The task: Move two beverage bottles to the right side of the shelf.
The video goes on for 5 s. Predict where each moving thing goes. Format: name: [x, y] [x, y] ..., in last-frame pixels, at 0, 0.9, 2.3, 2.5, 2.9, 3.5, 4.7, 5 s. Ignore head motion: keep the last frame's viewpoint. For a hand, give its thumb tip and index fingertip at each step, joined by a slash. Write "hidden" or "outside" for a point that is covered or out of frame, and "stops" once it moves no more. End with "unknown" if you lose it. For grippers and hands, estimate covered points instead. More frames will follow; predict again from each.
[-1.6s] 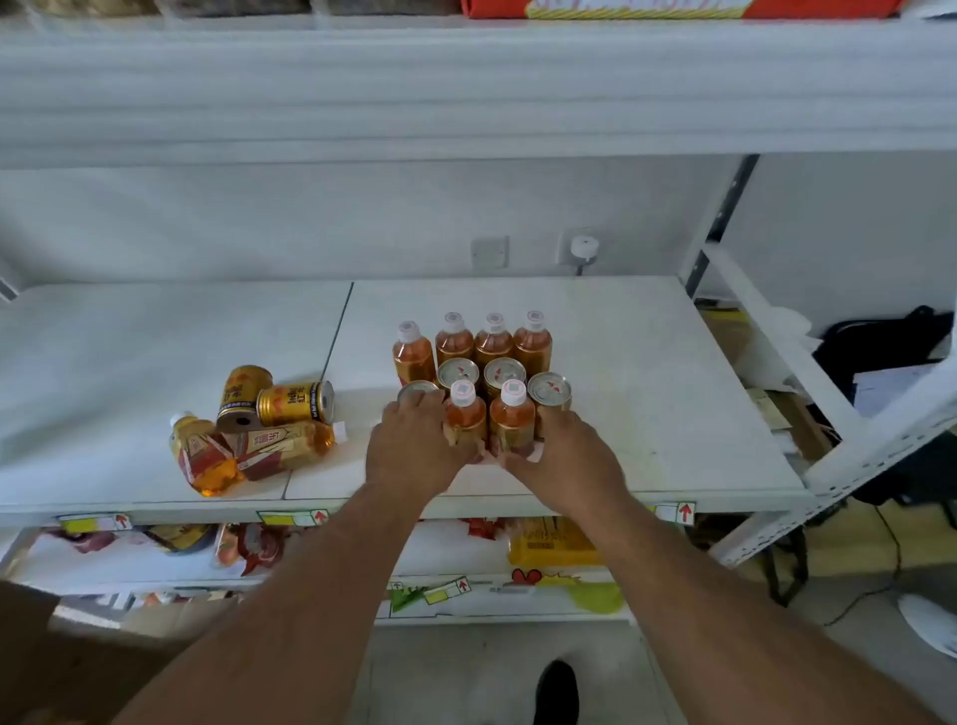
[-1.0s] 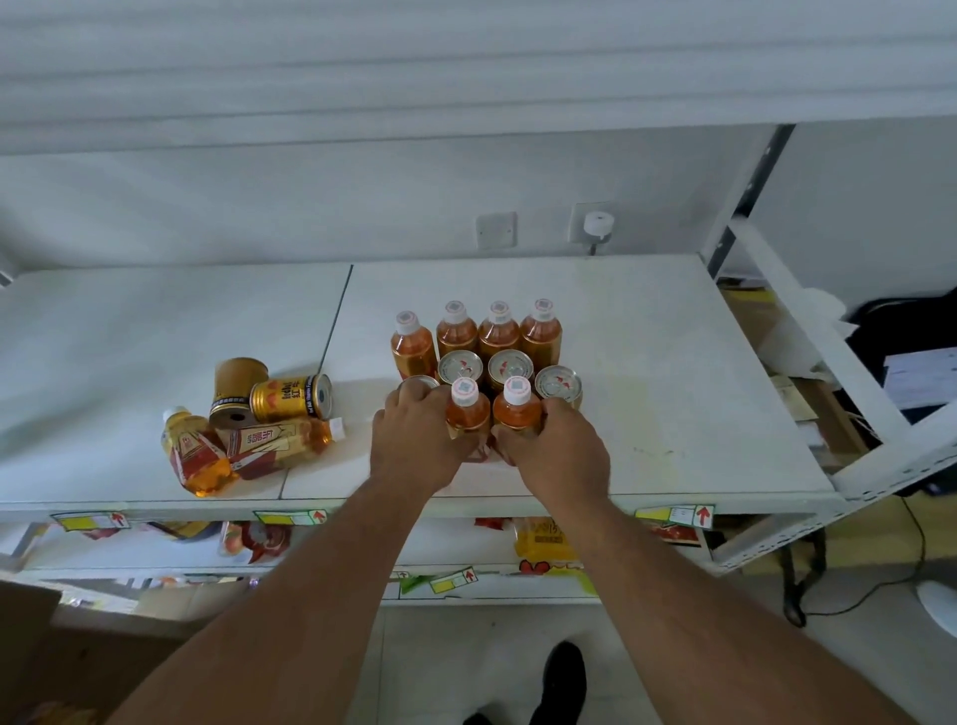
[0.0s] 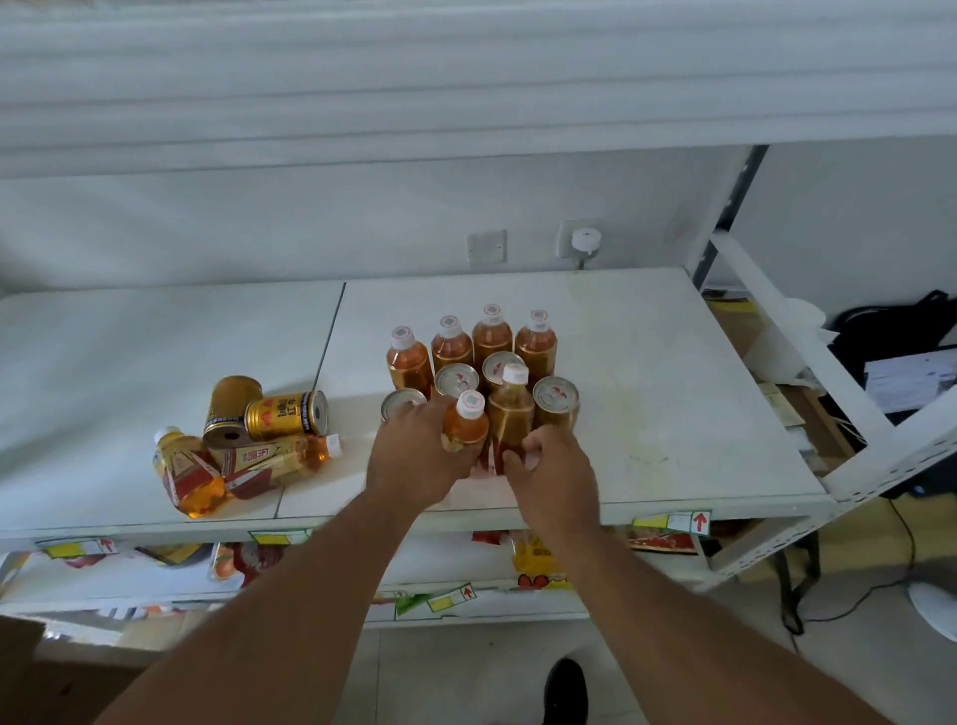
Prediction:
amber tea bottle with white cap: [465, 429] [454, 433] [636, 491] [664, 476] [671, 433] [687, 359] [677, 303] [673, 301]
amber tea bottle with white cap: [510, 416] [502, 428] [751, 482] [777, 476] [789, 433] [783, 345] [716, 302] [715, 304]
left hand: [489, 447]/[465, 405] [467, 448]/[450, 402] [691, 523]/[671, 467] [714, 504]/[703, 463] [708, 455]/[703, 418] [724, 365]/[694, 318] [692, 313]/[702, 291] [687, 309]/[696, 290]
right hand: [507, 449]/[524, 450] [471, 451]/[513, 420] [740, 521]/[751, 470] [770, 511]/[778, 464] [773, 456]/[793, 426] [775, 357]/[790, 334] [710, 311]/[720, 307] [704, 316]/[717, 308]

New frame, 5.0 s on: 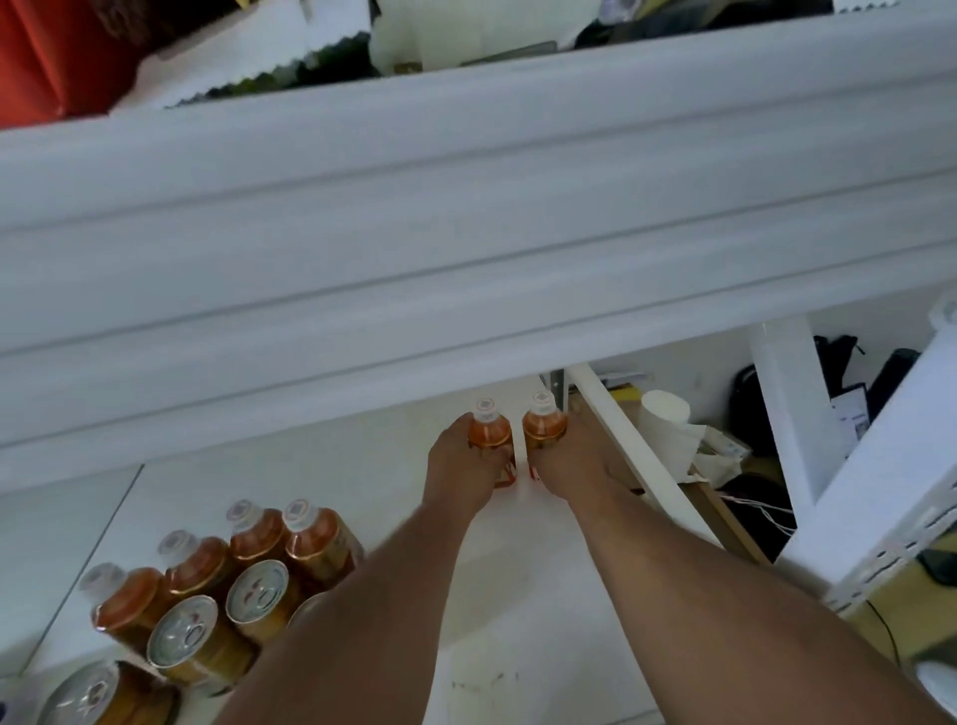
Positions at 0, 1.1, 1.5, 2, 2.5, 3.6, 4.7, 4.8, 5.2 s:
amber tea bottle with white cap: [260, 537] [260, 537] [260, 537] [260, 537] [260, 537] [260, 537] [260, 535] [259, 534] [242, 503]
amber tea bottle with white cap: [321, 543] [321, 543] [321, 543] [321, 543] [321, 543] [321, 543] [315, 532] [318, 530] [315, 498]
left hand: [501, 451]/[498, 432] [494, 622]/[457, 549] outside outside outside [56, 669]/[86, 549] [239, 567]/[264, 502] [240, 569]/[261, 503] [227, 529]/[240, 482]
right hand: [530, 450]/[543, 439] [504, 588]/[524, 526] outside/[477, 668] outside outside [117, 675]/[199, 596] [267, 578]/[304, 525] [272, 576]/[309, 522] [272, 530]/[310, 475]

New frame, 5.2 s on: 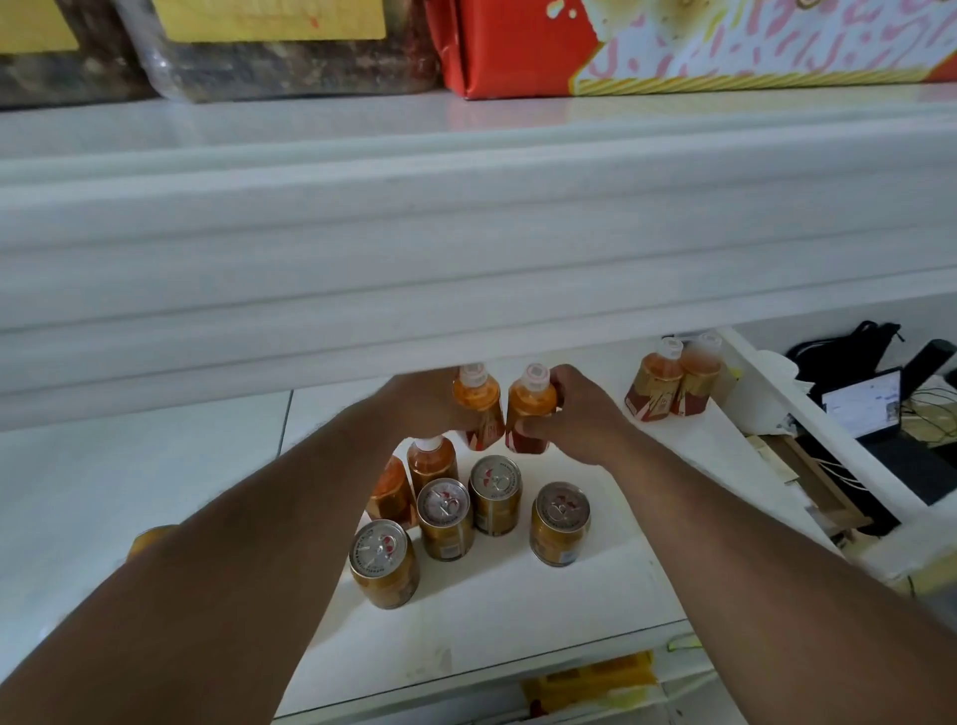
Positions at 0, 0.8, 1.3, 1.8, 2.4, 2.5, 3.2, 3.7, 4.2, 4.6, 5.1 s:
amber tea bottle with white cap: [477, 405] [427, 445] [484, 634] outside [827, 714] [841, 681] [849, 504] [730, 422] [682, 411] [675, 408] [671, 410]
amber tea bottle with white cap: [531, 408] [536, 424] [620, 581] outside outside outside [885, 472] [777, 403] [742, 401] [724, 401] [718, 406]
left hand: [480, 423]/[476, 387] [435, 468]/[430, 429] [501, 684]/[491, 603] outside outside/[880, 692] outside/[899, 663] [882, 519]/[912, 495] [756, 426]/[758, 400] [711, 417]/[687, 383] [702, 426]/[666, 396] [683, 436]/[643, 396]
right hand: [519, 427]/[537, 386] [495, 441]/[538, 390] [585, 633]/[647, 530] outside outside outside [903, 496]/[898, 428] [774, 406]/[780, 369] [721, 400]/[736, 376] [719, 413]/[723, 396] [735, 432]/[746, 412]

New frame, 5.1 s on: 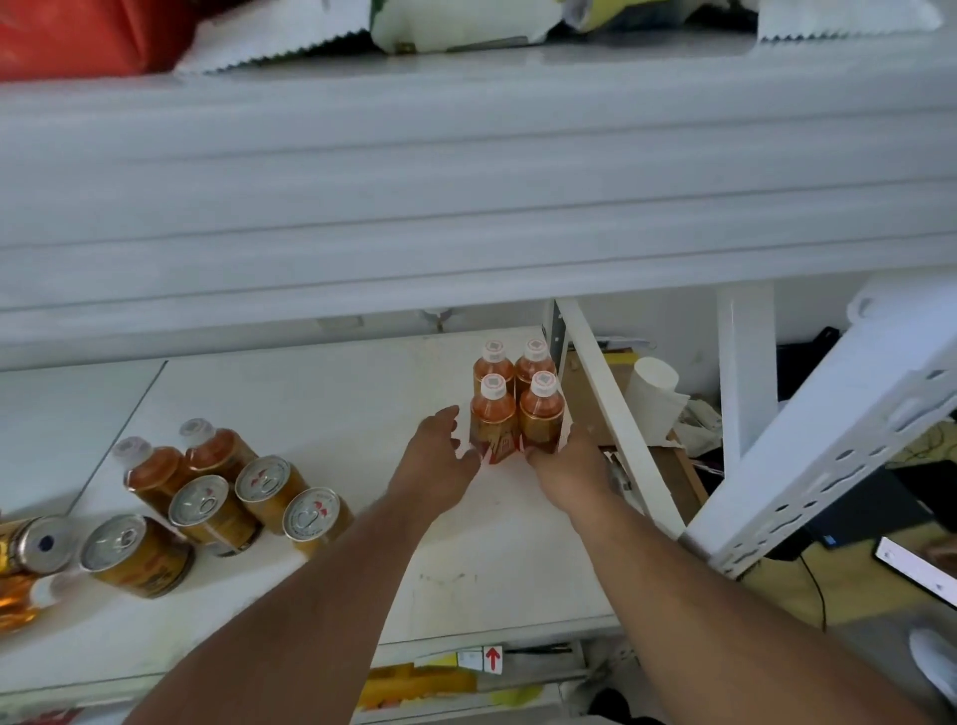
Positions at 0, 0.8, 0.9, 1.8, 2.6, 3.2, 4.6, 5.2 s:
amber tea bottle with white cap: [157, 475] [157, 475] [157, 475] [157, 475] [157, 475] [157, 475] [76, 424] outside
amber tea bottle with white cap: [218, 453] [218, 453] [218, 453] [218, 453] [218, 453] [218, 453] [125, 398] [104, 513]
left hand: [477, 447]/[452, 401] [440, 631]/[398, 536] [419, 686]/[375, 576] outside outside [73, 501]/[79, 438] [76, 445]/[70, 391] outside
right hand: [535, 446]/[566, 424] [476, 619]/[504, 526] [454, 673]/[484, 565] outside outside/[77, 602] [113, 502]/[191, 445] [76, 412]/[67, 397] [8, 533]/[44, 473]

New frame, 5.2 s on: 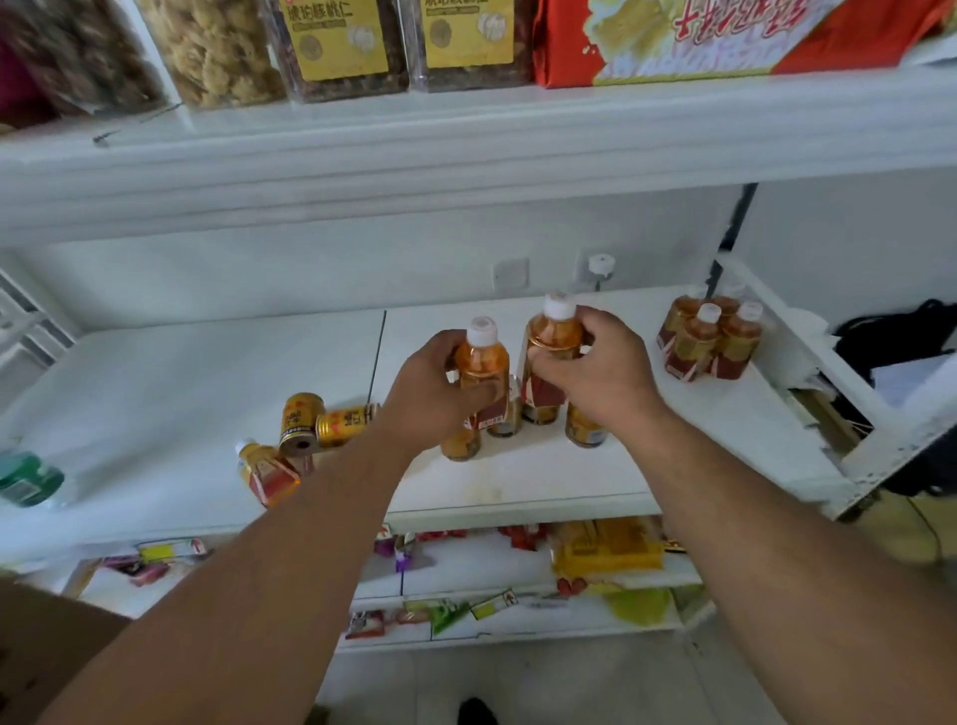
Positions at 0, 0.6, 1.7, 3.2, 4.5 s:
amber tea bottle with white cap: [481, 372] [526, 540] [894, 622] [714, 371] [713, 370]
amber tea bottle with white cap: [550, 354] [629, 530] outside [769, 358] [756, 366]
left hand: [494, 388]/[479, 342] [548, 568]/[530, 497] outside/[893, 559] [744, 379]/[720, 348] [734, 416]/[703, 363]
right hand: [531, 351]/[549, 317] [602, 539]/[628, 514] outside [755, 351]/[765, 334] [755, 421]/[753, 391]

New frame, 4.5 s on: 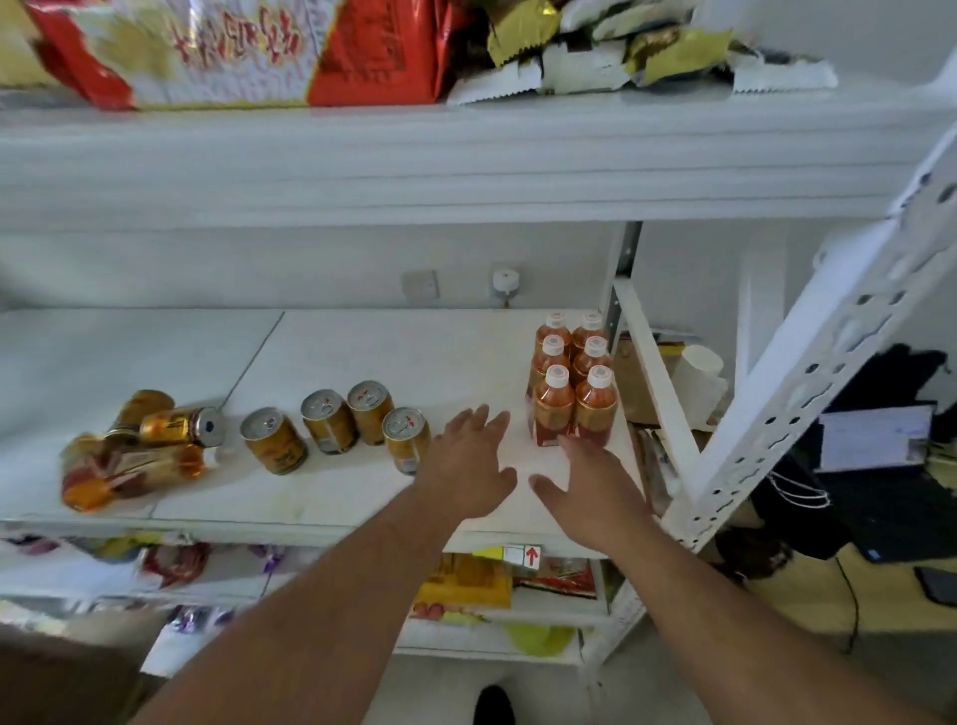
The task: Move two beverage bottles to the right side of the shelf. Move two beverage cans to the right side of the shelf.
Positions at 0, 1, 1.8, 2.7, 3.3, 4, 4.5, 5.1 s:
gold drink can: [371, 411] [371, 411] [371, 411] [374, 412] [374, 384] [310, 451] [259, 533] [364, 535]
gold drink can: [408, 439] [408, 439] [408, 439] [411, 439] [424, 407] [387, 433] [350, 521] [452, 520]
left hand: [516, 462]/[504, 401] [276, 615]/[276, 522] [281, 521]/[281, 451] [360, 427]/[367, 365] [368, 401]/[371, 357] [306, 473]/[296, 441] [246, 567]/[245, 524] [375, 578]/[362, 513]
right hand: [529, 470]/[553, 436] [320, 598]/[388, 520] [318, 517]/[386, 471] [371, 448]/[422, 413] [383, 415]/[420, 383] [332, 447]/[380, 397] [284, 543]/[340, 475] [406, 547]/[446, 482]

